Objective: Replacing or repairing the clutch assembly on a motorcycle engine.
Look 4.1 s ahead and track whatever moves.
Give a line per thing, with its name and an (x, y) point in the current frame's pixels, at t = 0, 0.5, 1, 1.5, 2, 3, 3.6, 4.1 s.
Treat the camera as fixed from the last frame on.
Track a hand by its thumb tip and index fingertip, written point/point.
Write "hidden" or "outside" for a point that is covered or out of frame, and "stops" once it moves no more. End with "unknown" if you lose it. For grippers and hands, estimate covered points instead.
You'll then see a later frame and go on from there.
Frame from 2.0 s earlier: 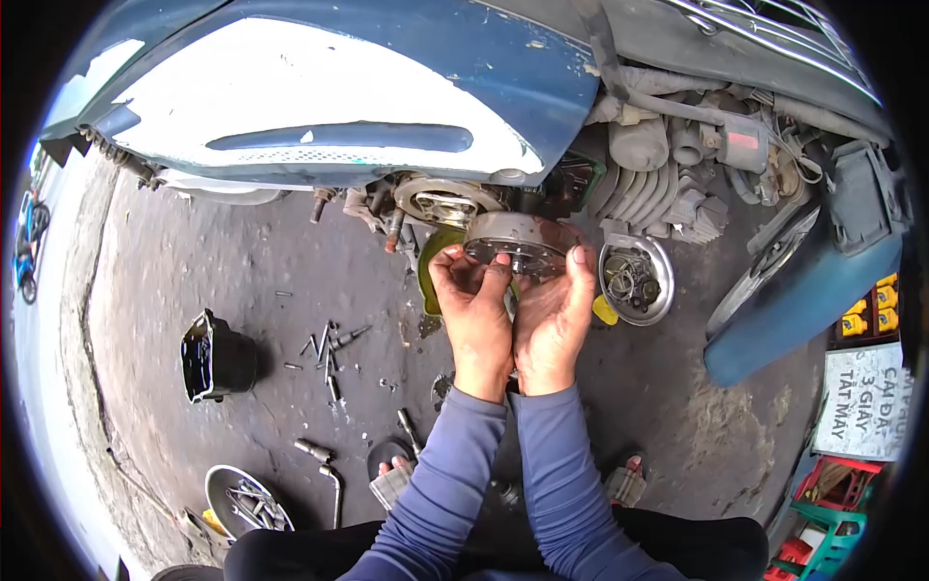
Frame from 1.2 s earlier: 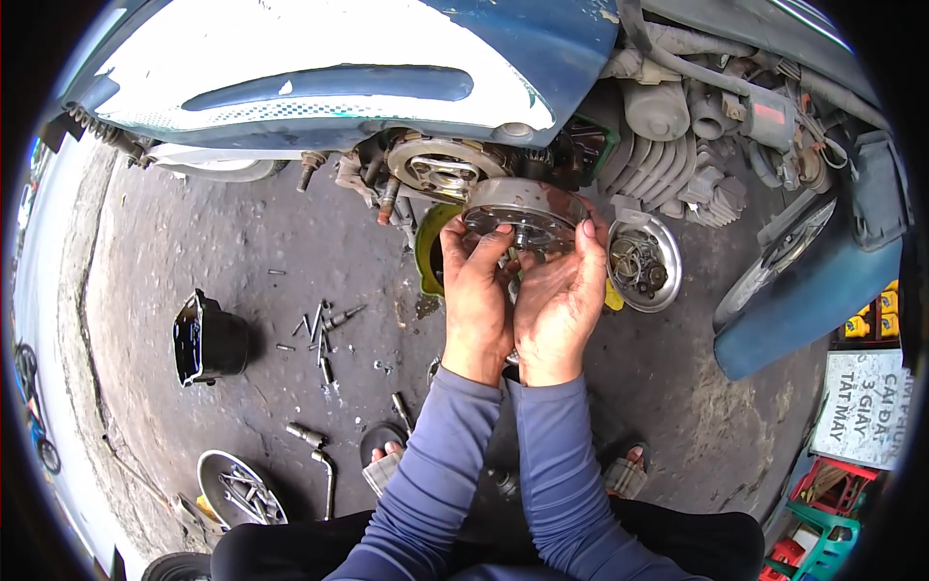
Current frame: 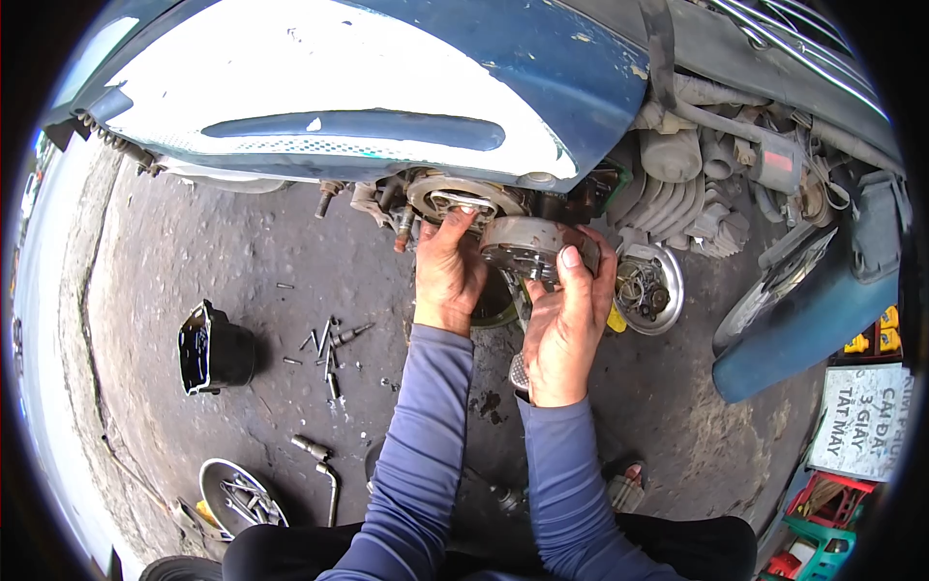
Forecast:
right hand: (576, 253)/(582, 226) (570, 252)/(589, 235) (575, 255)/(578, 234) (573, 243)/(578, 228) (563, 242)/(572, 234) stops

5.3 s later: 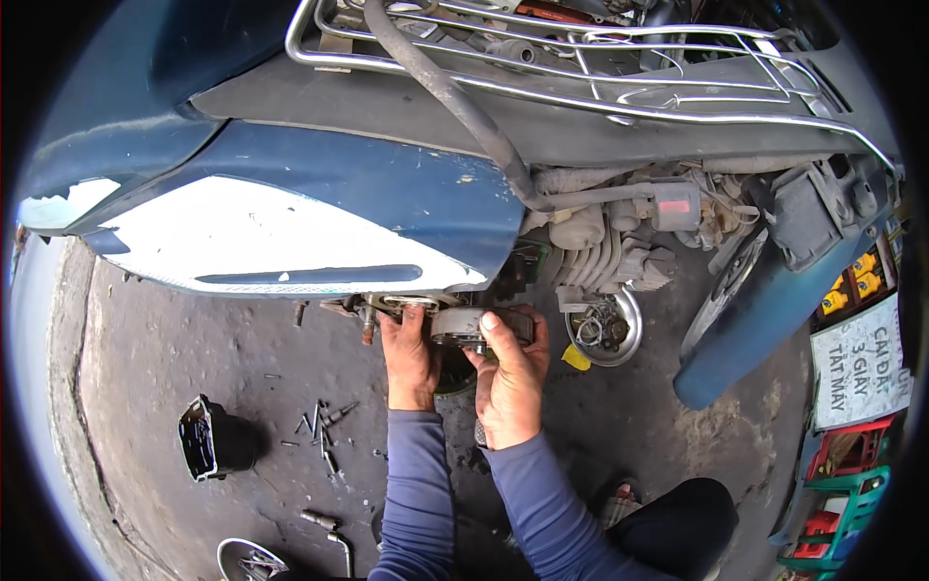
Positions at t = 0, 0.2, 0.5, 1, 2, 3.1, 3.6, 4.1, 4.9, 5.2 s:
left hand: (414, 301)/(403, 279) (421, 298)/(410, 277) (426, 299)/(412, 279) (427, 307)/(417, 286) (402, 310)/(404, 292) (420, 303)/(411, 282) (422, 308)/(411, 287) (448, 364)/(432, 344) (452, 364)/(425, 341) (450, 360)/(424, 339)
right hand: (490, 318)/(512, 308) (480, 318)/(515, 304) (474, 318)/(516, 305) (511, 321)/(519, 308) (462, 338)/(508, 307) (496, 333)/(515, 309) (536, 346)/(545, 313) (554, 361)/(568, 339) (553, 367)/(569, 347) (548, 367)/(561, 347)

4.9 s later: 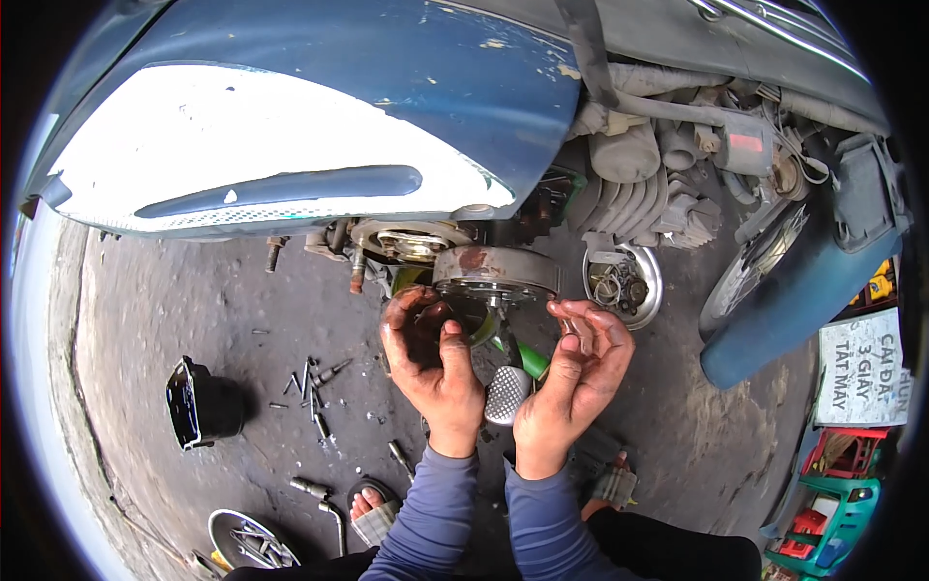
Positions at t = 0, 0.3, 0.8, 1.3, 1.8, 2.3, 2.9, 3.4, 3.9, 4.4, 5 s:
round metal clutch drum: (495, 273) (495, 273) (488, 278) (475, 283) (481, 283) (488, 277) (495, 270) stops
clutch plate assembly with gear rim: (412, 240) (412, 240) (412, 240) (412, 240) (401, 241) (393, 242) (401, 237) (410, 245) stops
left hand: (453, 321)/(421, 292) (451, 316)/(419, 290) (461, 298)/(445, 291) (477, 301)/(419, 291) (479, 303)/(428, 291) (387, 254)/(407, 240) (404, 239)/(413, 221) (402, 242)/(406, 223) (415, 240)/(419, 217) (410, 238)/(407, 214) (350, 241)/(389, 208)
right hand: (578, 331)/(597, 307) (572, 330)/(587, 306) (553, 301)/(545, 292) (523, 310)/(520, 287) (513, 320)/(516, 281) (459, 301)/(510, 243) (468, 274)/(510, 254) (470, 280)/(521, 254) (475, 280)/(513, 255) (532, 267)/(520, 246) (495, 265)/(516, 254)

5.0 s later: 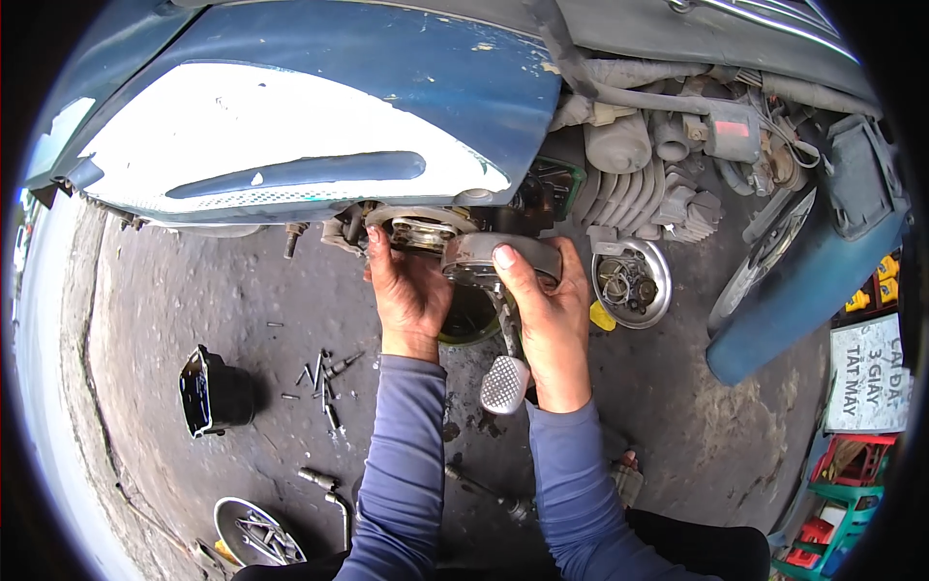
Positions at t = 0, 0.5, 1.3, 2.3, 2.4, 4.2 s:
left hand: (365, 230)/(402, 201) (361, 231)/(399, 204) (357, 230)/(407, 197) (380, 260)/(407, 235) (390, 267)/(411, 248) unknown
right hand: (500, 250)/(522, 243) (480, 262)/(522, 243) (512, 239)/(531, 233) (675, 226)/(610, 224) (660, 222)/(597, 222) (876, 431)/(884, 378)

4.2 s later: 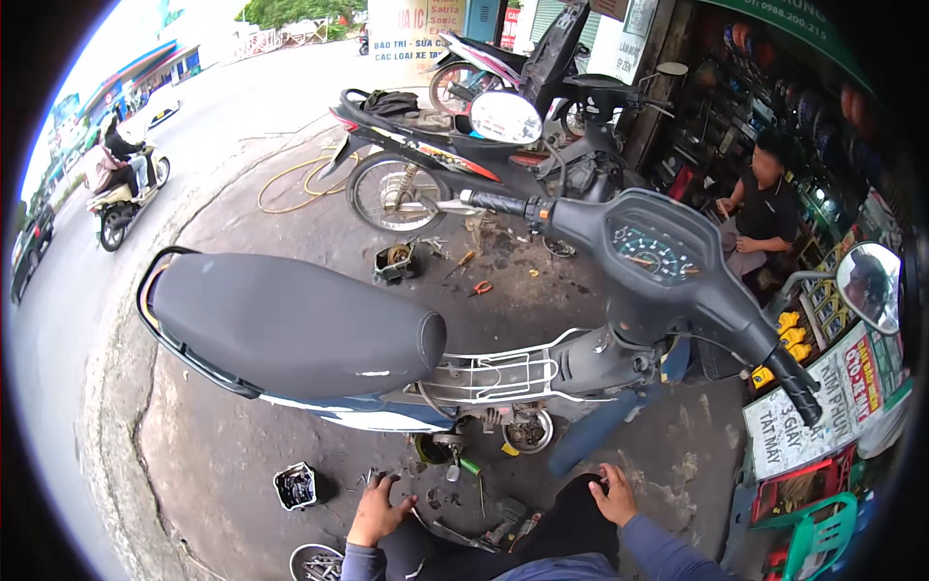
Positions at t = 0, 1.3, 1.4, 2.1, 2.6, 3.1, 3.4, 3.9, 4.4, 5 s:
dark gray rag: (392, 103) (392, 103) (392, 103) (392, 103) (392, 103) (407, 122) (403, 84) (456, 94) (503, 99) (570, 98)
left hand: (418, 502)/(401, 480) (134, 518)/(106, 491) (112, 478)/(87, 443) (116, 256)/(114, 247) (214, 160)/(220, 156) (301, 110)/(306, 107) (382, 77)/(395, 76) (460, 89)/(470, 92) (501, 101)/(510, 109) (576, 96)/(575, 102)
right hand: (592, 485)/(602, 467) (150, 430)/(160, 390) (133, 410)/(144, 375) (177, 187)/(198, 182) (313, 94)/(324, 102) (397, 124)/(413, 130) (413, 80)/(419, 85) (475, 94)/(476, 99) (515, 91)/(517, 99) (576, 93)/(577, 103)

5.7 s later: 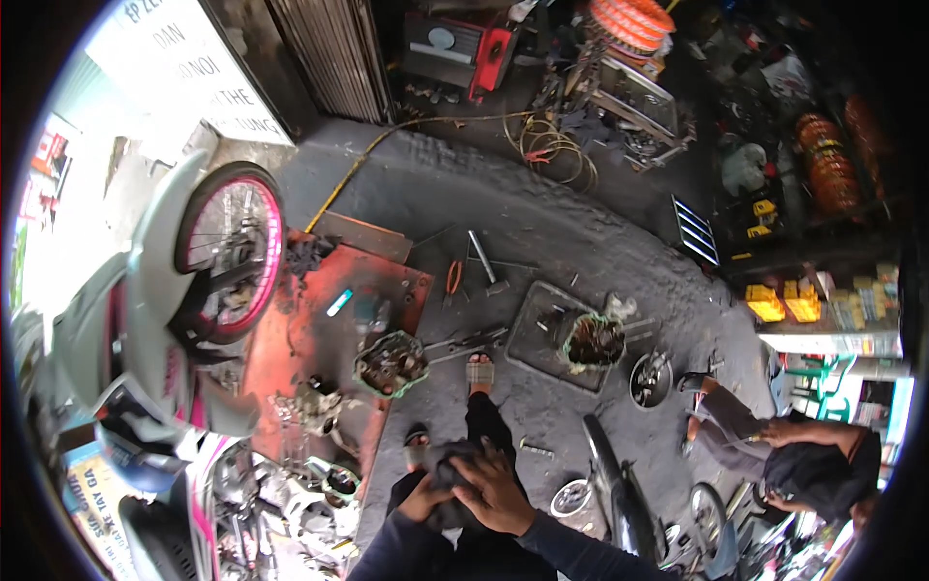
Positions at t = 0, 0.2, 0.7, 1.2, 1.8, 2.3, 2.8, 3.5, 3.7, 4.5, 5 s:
dark gray rag: (451, 476) (452, 464) (491, 468) (427, 515) outside outside outside outside outside outside outside
metal-handled hammer: (483, 260) (483, 260) (493, 262) (493, 378) outside outside outside outside outside outside outside
left hand: (459, 489)/(461, 466) (448, 459)/(441, 449) (481, 480)/(480, 480) (417, 520)/(405, 505) outside outside outside outside outside outside outside
right hand: (472, 478)/(471, 451) (501, 326)/(507, 324) (504, 288)/(513, 284) (507, 391)/(524, 387) outside outside outside outside outside outside outside

